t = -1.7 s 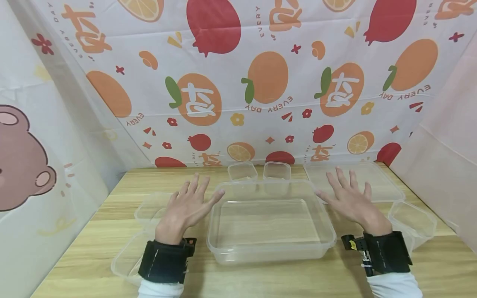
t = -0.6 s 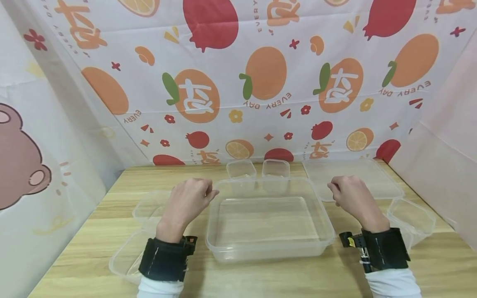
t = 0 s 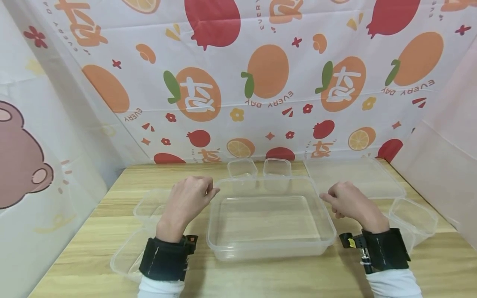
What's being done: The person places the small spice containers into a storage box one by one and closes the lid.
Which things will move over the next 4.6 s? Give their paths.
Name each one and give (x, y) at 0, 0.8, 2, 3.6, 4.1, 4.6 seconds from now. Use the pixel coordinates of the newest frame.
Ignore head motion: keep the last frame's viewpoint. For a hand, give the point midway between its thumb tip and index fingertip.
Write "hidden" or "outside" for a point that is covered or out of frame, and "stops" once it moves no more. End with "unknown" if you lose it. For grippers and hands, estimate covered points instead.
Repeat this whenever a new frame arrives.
small clear plastic container: (133, 256) (133, 256) (133, 256) hidden (147, 248) (159, 232)

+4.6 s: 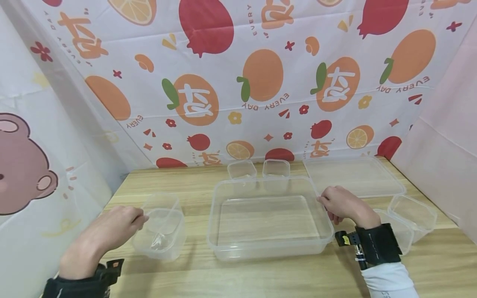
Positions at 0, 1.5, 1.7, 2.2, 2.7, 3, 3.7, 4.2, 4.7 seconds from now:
small clear plastic container: (160, 233) (181, 203) (186, 198) (199, 189) (213, 185) (221, 185) (233, 184) (235, 185) (237, 185)
left hand: (127, 224) (145, 198) (150, 194) (164, 187) (180, 183) (188, 183) (197, 181) (200, 181) (203, 181)

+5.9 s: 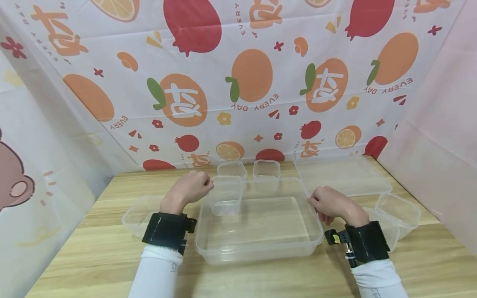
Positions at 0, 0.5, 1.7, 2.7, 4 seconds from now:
small clear plastic container: (226, 195) (223, 201) stops
left hand: (194, 189) (196, 192) (191, 195) (188, 197) (175, 207)

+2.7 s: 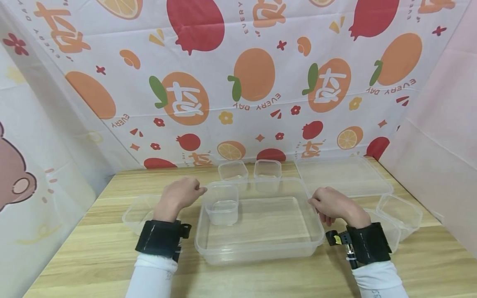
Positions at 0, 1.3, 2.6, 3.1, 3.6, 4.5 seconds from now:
small clear plastic container: (140, 214) (140, 214) (140, 214) (140, 214) (140, 214) (152, 211)
left hand: (189, 195) (176, 205) (109, 209) (103, 213) (110, 216) (113, 212)

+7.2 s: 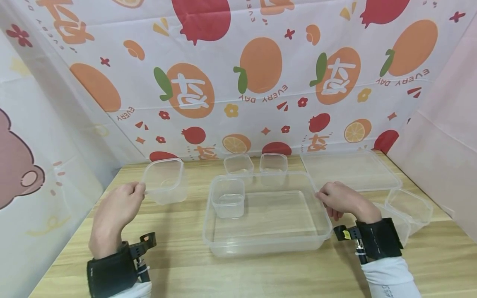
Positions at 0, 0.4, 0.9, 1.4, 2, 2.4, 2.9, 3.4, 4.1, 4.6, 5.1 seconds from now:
small clear plastic container: (165, 180) (171, 176) (179, 172) (189, 169) (200, 167) (206, 170) (212, 171) (224, 174) (232, 174) (235, 174) (240, 174)
left hand: (129, 190) (134, 188) (143, 182) (150, 180) (165, 178) (168, 179) (174, 182) (184, 182) (193, 181) (197, 181) (201, 177)

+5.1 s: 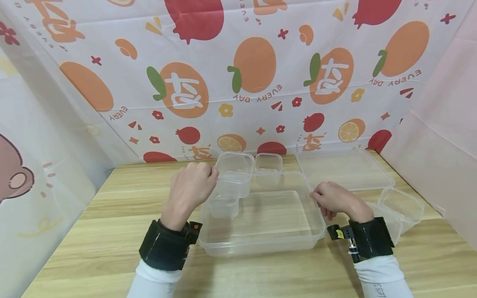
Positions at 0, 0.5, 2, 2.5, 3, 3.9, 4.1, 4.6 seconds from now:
small clear plastic container: (234, 174) (240, 173) (258, 180) (260, 184) (261, 185) (261, 189) (261, 191) (260, 193)
left hand: (194, 177) (202, 174) (221, 177) (227, 180) (230, 183) (235, 184) (234, 185) (232, 188)

